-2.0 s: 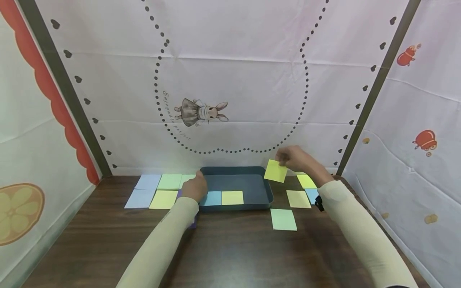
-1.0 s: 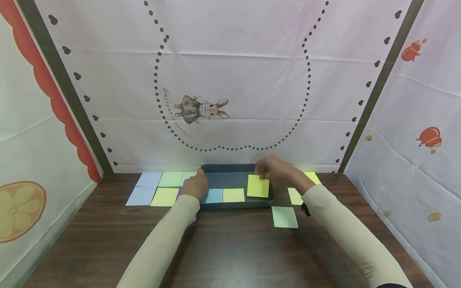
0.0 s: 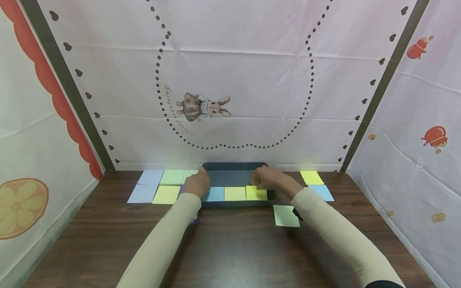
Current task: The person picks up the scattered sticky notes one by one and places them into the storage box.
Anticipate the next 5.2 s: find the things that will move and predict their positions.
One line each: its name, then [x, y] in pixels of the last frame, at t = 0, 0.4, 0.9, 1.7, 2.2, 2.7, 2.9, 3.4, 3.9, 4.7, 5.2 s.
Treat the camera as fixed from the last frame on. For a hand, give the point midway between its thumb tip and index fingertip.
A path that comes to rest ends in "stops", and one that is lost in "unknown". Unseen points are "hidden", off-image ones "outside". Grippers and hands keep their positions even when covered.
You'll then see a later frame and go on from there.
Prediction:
pale yellow sticky note: [305, 197] [305, 197] [305, 197] [305, 197] [305, 197] [305, 197] [305, 197] [305, 197] [315, 201] stops
right hand: [247, 186] [247, 187] [248, 187] [250, 183] [260, 171] [276, 177] [284, 182] [290, 186] [292, 186] stops

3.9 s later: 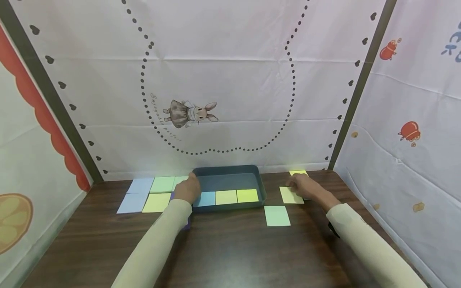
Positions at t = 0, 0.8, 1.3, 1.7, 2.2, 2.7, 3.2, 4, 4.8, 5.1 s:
pale yellow sticky note: [292, 195] [291, 195] [290, 193] [287, 189] [281, 181] [269, 174] [255, 171] [246, 179] stops
right hand: [282, 187] [281, 187] [283, 185] [281, 181] [276, 174] [264, 166] [250, 163] [238, 171] [235, 173] [235, 176]

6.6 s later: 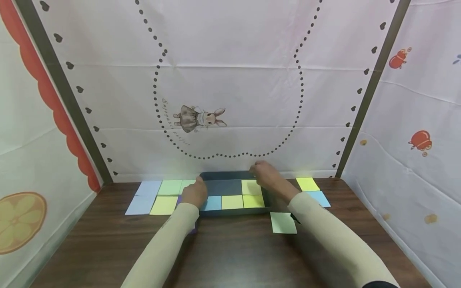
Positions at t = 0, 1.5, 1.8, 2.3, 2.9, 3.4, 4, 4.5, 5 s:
light green sticky note: [283, 223] [283, 223] [283, 223] [283, 223] [282, 223] [282, 224] [285, 227] [280, 221] [266, 203]
right hand: [244, 173] [276, 202] [277, 209] [271, 212] [268, 215] [268, 217] [273, 217] [269, 211] [258, 195]

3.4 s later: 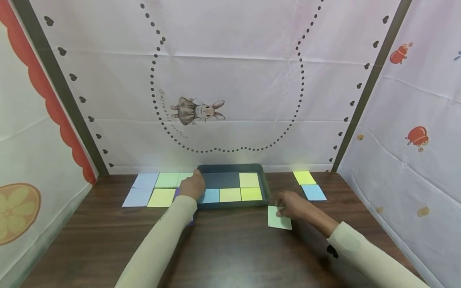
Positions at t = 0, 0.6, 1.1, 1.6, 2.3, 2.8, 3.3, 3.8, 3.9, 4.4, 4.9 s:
light green sticky note: [279, 218] [283, 220] [279, 215] [265, 198] [246, 183] [234, 178] [232, 179] [231, 178] [231, 178] [230, 182] [229, 183]
right hand: [266, 211] [271, 211] [268, 205] [257, 189] [237, 176] [224, 173] [221, 173] [219, 170] [219, 171] [218, 175] [218, 175]

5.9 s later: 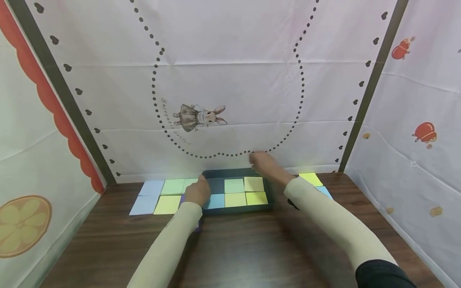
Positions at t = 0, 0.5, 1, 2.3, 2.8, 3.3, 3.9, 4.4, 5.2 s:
blue sticky note: [325, 192] [325, 192] [325, 192] [325, 192] [322, 198] [322, 198] [321, 198] [311, 190] [272, 173]
right hand: [242, 165] [265, 171] [284, 172] [308, 193] [308, 193] [310, 193] [310, 193] [301, 181] [266, 165]

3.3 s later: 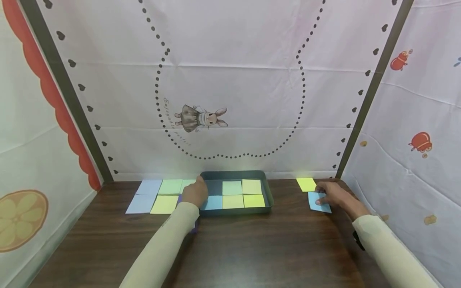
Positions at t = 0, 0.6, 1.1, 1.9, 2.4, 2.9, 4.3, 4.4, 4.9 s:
blue sticky note: [320, 202] [318, 202] [309, 194] [272, 176] [254, 178] [242, 179] [216, 182] [215, 182] [212, 186]
right hand: [307, 197] [307, 197] [299, 185] [265, 168] [246, 170] [232, 171] [207, 175] [206, 175] [203, 179]

